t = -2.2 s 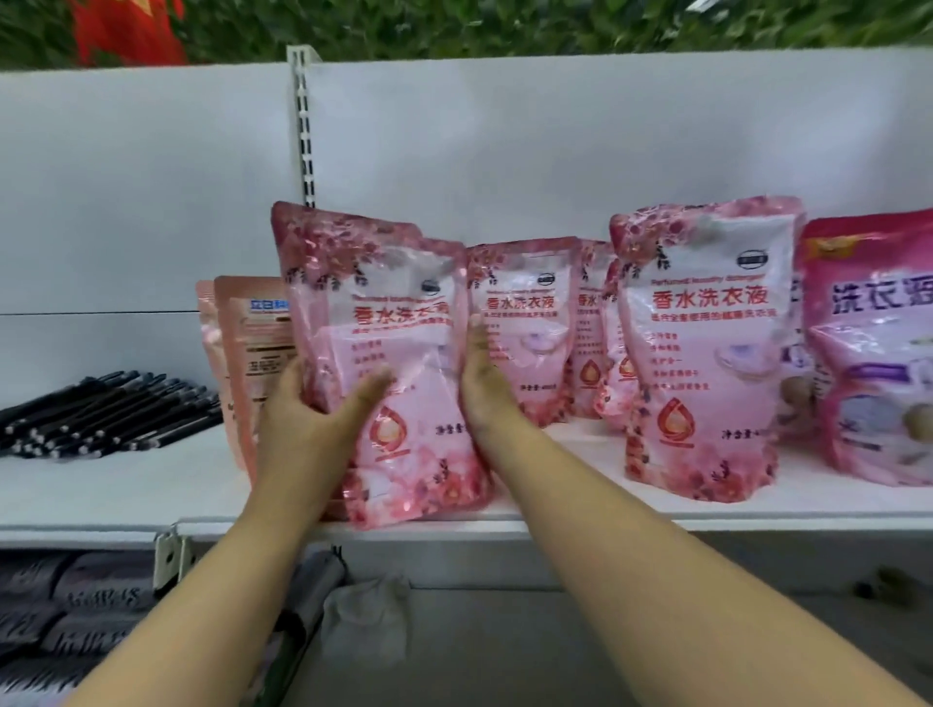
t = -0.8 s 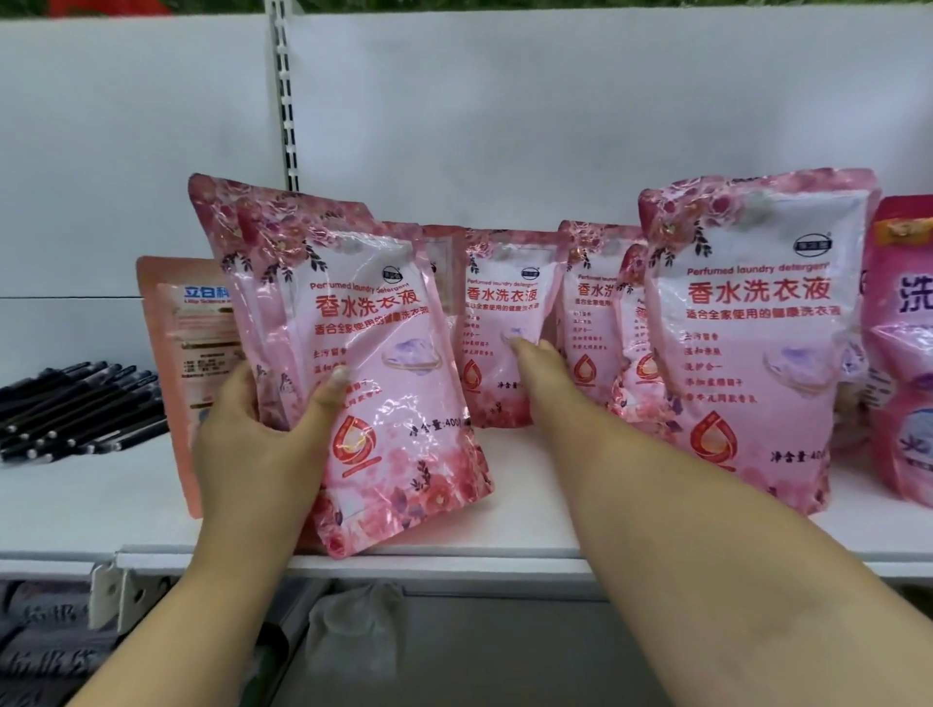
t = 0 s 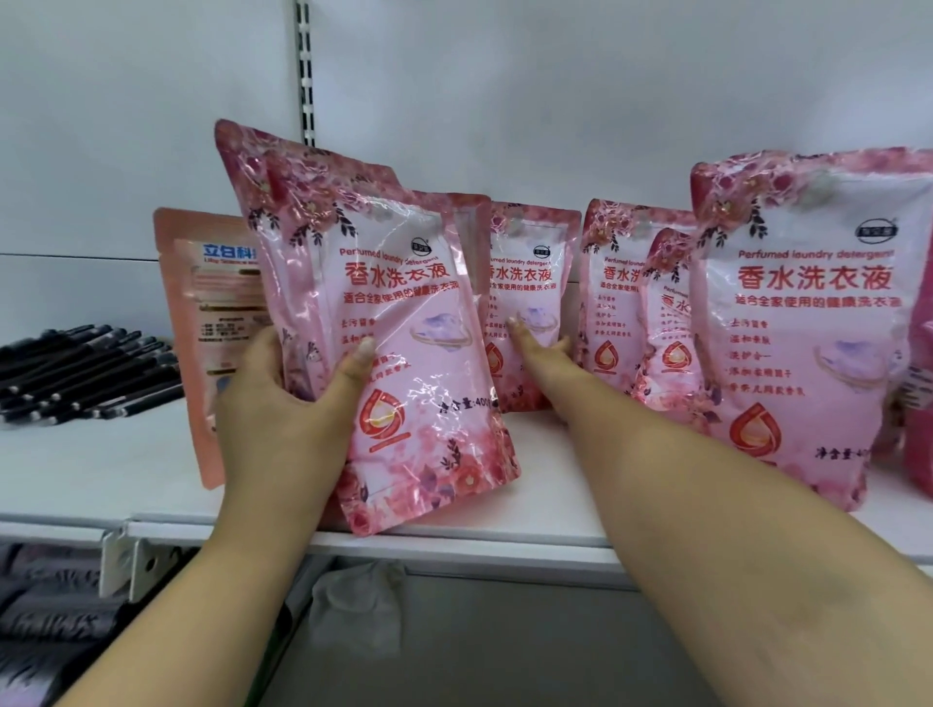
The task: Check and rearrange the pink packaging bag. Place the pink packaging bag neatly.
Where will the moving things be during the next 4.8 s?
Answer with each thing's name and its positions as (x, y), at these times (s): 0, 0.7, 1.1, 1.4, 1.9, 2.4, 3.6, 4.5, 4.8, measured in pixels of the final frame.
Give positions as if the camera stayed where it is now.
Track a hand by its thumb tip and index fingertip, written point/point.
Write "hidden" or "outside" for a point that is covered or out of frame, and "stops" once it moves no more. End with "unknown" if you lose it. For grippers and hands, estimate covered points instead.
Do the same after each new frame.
pink perfumed detergent pouch: (405, 357) (410, 361) (399, 358) (402, 356) (400, 364) (398, 364) (402, 363) (412, 359) (430, 356)
pink perfumed detergent pouch: (271, 255) (285, 248) (287, 251) (285, 243) (280, 238) (278, 242) (275, 252) (280, 254) (284, 262)
pink perfumed detergent pouch: (525, 303) (493, 300) (493, 300) (493, 300) (493, 300) (493, 300) (521, 305) (550, 289) (550, 289)
pink perfumed detergent pouch: (668, 328) (669, 307) (670, 294) (665, 297) (663, 314) (676, 312) stops
left hand: (371, 336)/(338, 320) (373, 331)/(341, 301) (371, 329)/(340, 301) (370, 332)/(341, 301) (370, 333)/(337, 298) (366, 329)/(339, 302) (365, 335)/(327, 312) (371, 333)/(332, 302) (350, 323)/(346, 313)
right hand: (510, 317)/(566, 338) (632, 321)/(699, 326) (656, 312)/(674, 329) (632, 294)/(700, 305) (626, 306)/(718, 339) (662, 313)/(738, 354) (534, 332)/(531, 344) (522, 255)/(479, 300) (416, 335)/(432, 340)

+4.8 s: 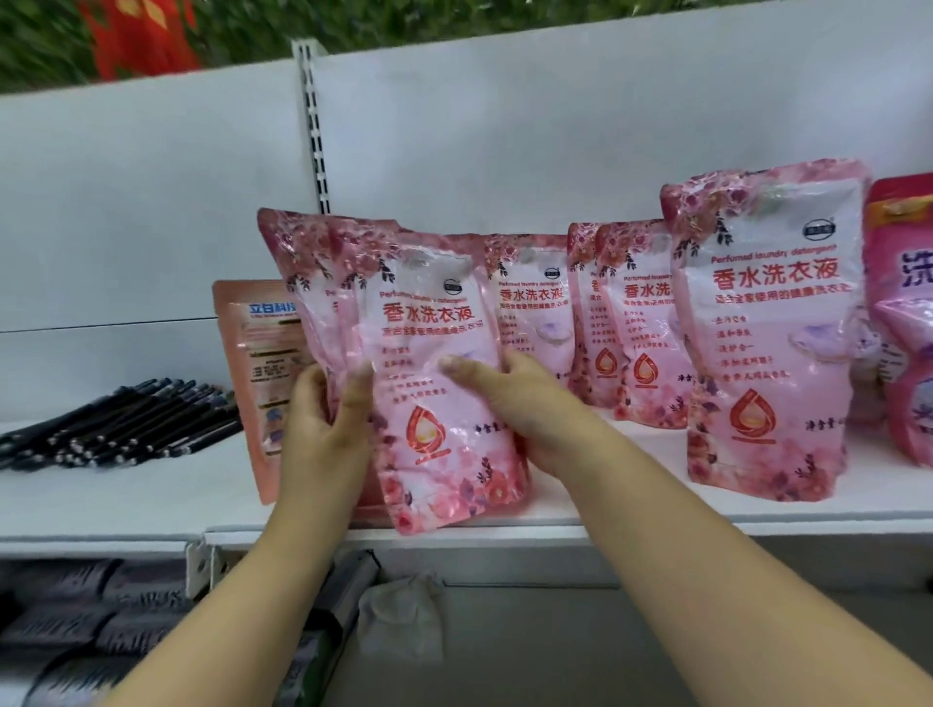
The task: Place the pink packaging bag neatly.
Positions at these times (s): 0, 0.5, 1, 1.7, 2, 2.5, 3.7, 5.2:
pink perfumed detergent pouch: (434, 376) (543, 337) (552, 330) (540, 333) (575, 300) hidden hidden hidden
pink perfumed detergent pouch: (311, 313) (364, 354) (359, 355) (368, 363) (464, 364) (547, 344) (541, 339) (536, 336)
pink perfumed detergent pouch: (768, 329) (768, 329) (768, 329) (768, 329) (768, 329) (768, 329) (686, 323) (637, 323)
pink perfumed detergent pouch: (458, 270) (458, 270) (458, 270) (458, 270) (458, 270) (458, 270) (458, 270) (389, 161)
left hand: (365, 356)/(362, 348) (377, 374)/(359, 355) (378, 376)/(364, 359) (355, 371)/(370, 359) (456, 382)/(466, 364) (573, 430)/(531, 371) (563, 419)/(493, 362) (379, 288)/(361, 266)
right hand: (421, 360)/(439, 362) (543, 365)/(572, 331) (539, 400)/(566, 344) (547, 363)/(584, 338) (493, 337)/(499, 340) (562, 394)/(593, 334) (651, 379)/(762, 335) (394, 38)/(395, 38)

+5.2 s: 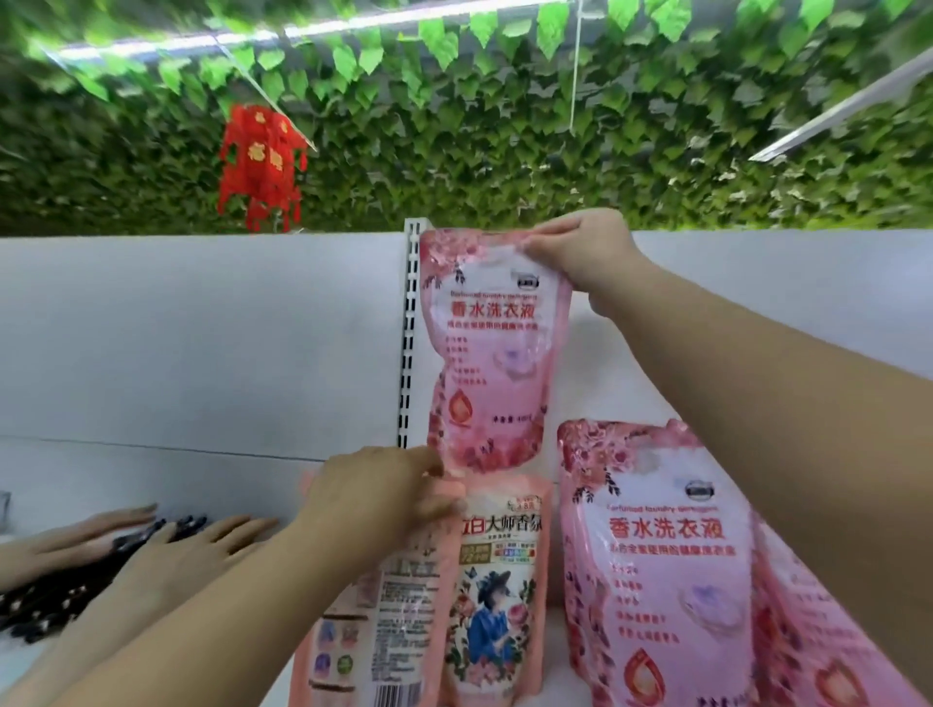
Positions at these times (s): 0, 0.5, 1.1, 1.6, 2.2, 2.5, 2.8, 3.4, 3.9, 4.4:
pink perfumed detergent pouch: (493, 350) (576, 344) (914, 605) outside outside (914, 619) stops
small peach detergent pouch: (376, 605) (376, 605) (376, 605) (376, 605) (376, 605) (376, 605) (376, 605) (341, 606) (287, 643) (364, 579)
small peach detergent pouch: (493, 586) (493, 586) (493, 586) (493, 586) (493, 586) (493, 586) (493, 586) (469, 590) (457, 590) (487, 589)
left hand: (471, 490)/(448, 452) (572, 399)/(553, 358) outside/(902, 693) outside/(871, 659) outside/(848, 657) (669, 690)/(596, 595) (385, 580)/(233, 528) (351, 561)/(346, 567) (299, 584)/(290, 581) (373, 555)/(345, 540)
right hand: (517, 248)/(517, 246) (611, 164)/(620, 155) outside outside outside outside/(856, 685) (484, 588)/(526, 549) (490, 520)/(486, 541) (476, 528)/(475, 545) (503, 524)/(515, 532)

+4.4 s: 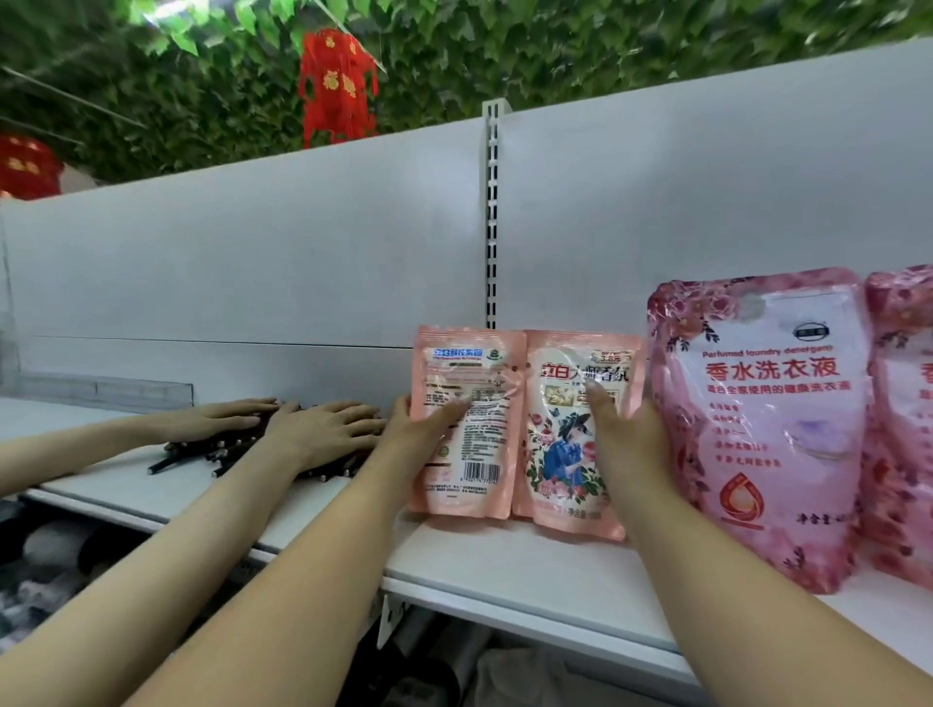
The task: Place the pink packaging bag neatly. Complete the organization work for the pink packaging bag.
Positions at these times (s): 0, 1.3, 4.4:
small peach detergent pouch: (466, 423) (501, 413) (460, 402)
small peach detergent pouch: (577, 433) (590, 421) (615, 363)
small peach detergent pouch: hidden (439, 368) (409, 374)
left hand: (473, 402)/(448, 398) (504, 404)/(497, 396) (465, 390)/(467, 383)
right hand: (592, 373)/(603, 389) (591, 388)/(591, 399) (591, 323)/(547, 360)

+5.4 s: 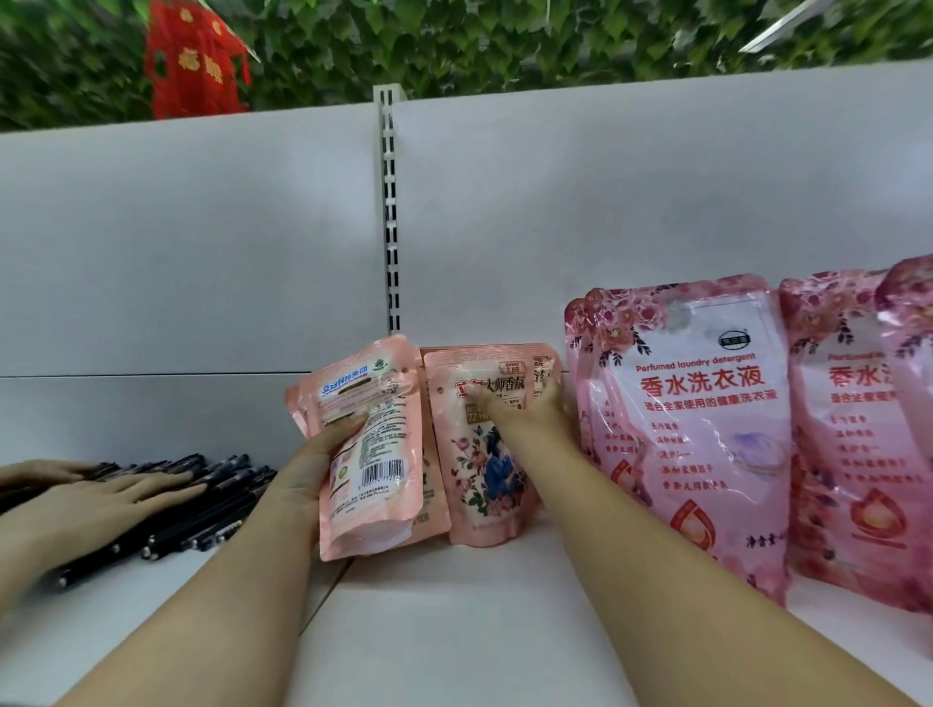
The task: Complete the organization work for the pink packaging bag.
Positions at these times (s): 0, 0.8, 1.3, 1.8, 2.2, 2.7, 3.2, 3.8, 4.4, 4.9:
small peach detergent pouch: (367, 446) (378, 449) (369, 445) (370, 445) (357, 439) (363, 441) (442, 430) (540, 485) (498, 453) (435, 442)
small peach detergent pouch: (485, 443) (507, 430) (521, 430) (513, 430) (498, 429) (576, 456) stops
small peach detergent pouch: (432, 481) (442, 469) (430, 474) (430, 474) (421, 482) (429, 458) (385, 496) (335, 479) (255, 511) (217, 506)
small peach detergent pouch: (296, 408) (312, 398) (295, 405) (289, 402) (265, 407) (280, 390) (313, 424) (204, 444) (101, 479) (46, 489)
left hand: (380, 420)/(383, 419) (399, 421)/(397, 423) (378, 416)/(381, 418) (376, 418)/(378, 416) (362, 411)/(362, 410) (370, 416)/(377, 412) (388, 448)/(388, 432) (285, 451)/(274, 458) (289, 509)/(251, 487) (235, 513)/(192, 482)
right hand: (466, 380)/(547, 359) (491, 390)/(564, 393) (523, 389)/(586, 404) (497, 415)/(577, 374) (480, 414)/(538, 360) (476, 368)/(456, 415) (473, 414)/(474, 432) (517, 456)/(520, 452) (470, 460)/(497, 451) (428, 529)/(462, 481)

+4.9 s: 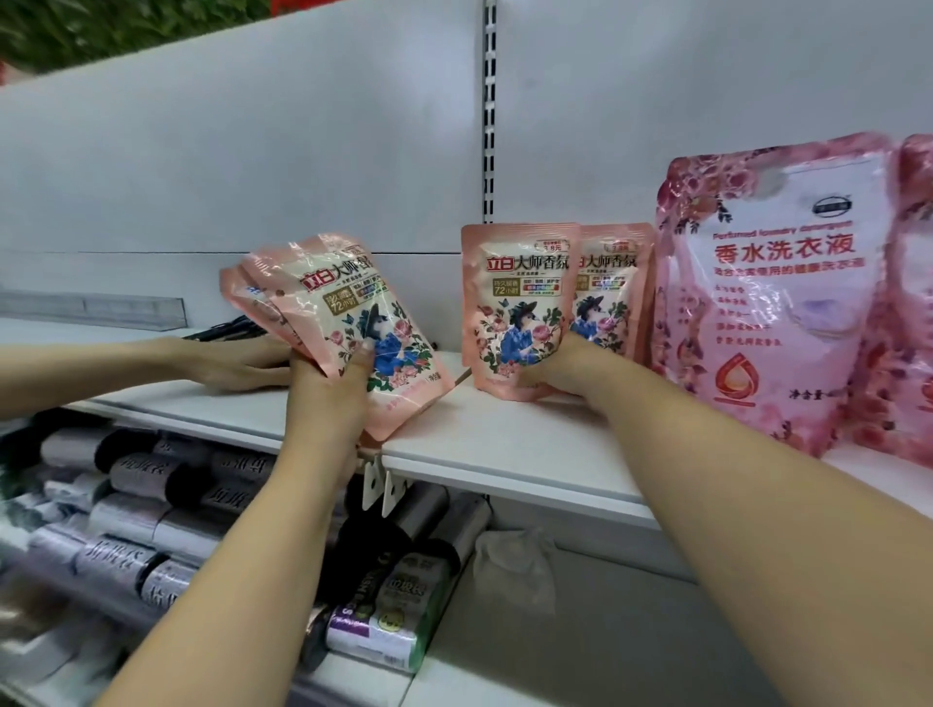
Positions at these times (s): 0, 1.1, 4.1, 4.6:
small peach detergent pouch: (518, 311) hidden (487, 226) (487, 226)
small peach detergent pouch: (354, 332) (520, 324) (599, 310) (599, 309)
small peach detergent pouch: (255, 303) (407, 327) (489, 320) (476, 318)
left hand: (367, 336)/(337, 315) (458, 300)/(444, 310) (506, 369)/(510, 331) (486, 361)/(495, 331)
right hand: (506, 376)/(539, 348) (543, 308)/(536, 306) (599, 354)/(653, 349) unknown

